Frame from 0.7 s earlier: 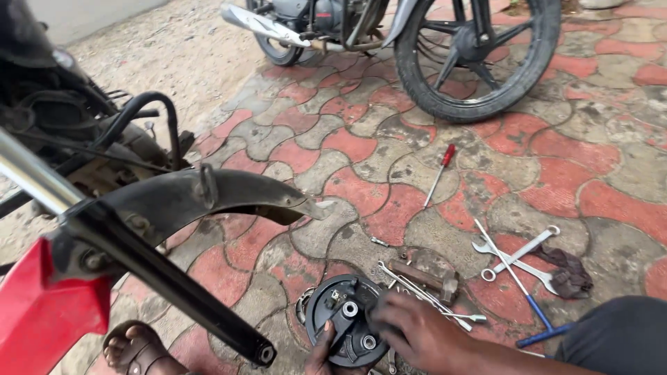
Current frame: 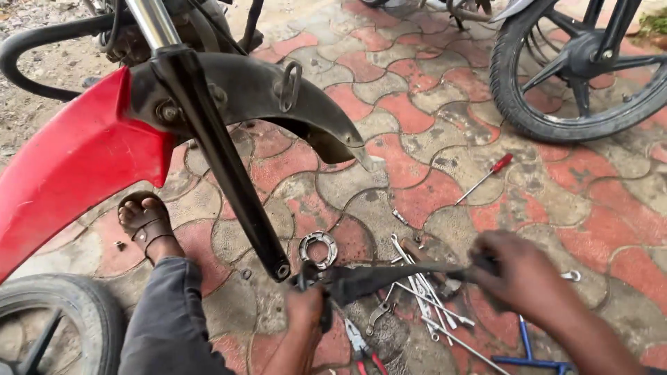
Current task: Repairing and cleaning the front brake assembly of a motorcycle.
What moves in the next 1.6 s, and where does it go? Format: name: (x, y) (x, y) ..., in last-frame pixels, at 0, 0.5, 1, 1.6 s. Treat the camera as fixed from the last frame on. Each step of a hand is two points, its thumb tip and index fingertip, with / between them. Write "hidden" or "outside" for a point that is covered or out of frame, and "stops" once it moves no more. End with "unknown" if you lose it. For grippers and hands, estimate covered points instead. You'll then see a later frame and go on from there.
black round drum brake plate: (316, 289) (351, 275) (366, 250) (366, 250)
long black cloth rag: (406, 273) (471, 242) (519, 218) (539, 300)
left hand: (324, 284)/(308, 278) (343, 266)/(334, 261) (349, 257)/(336, 250) (345, 291)/(342, 290)

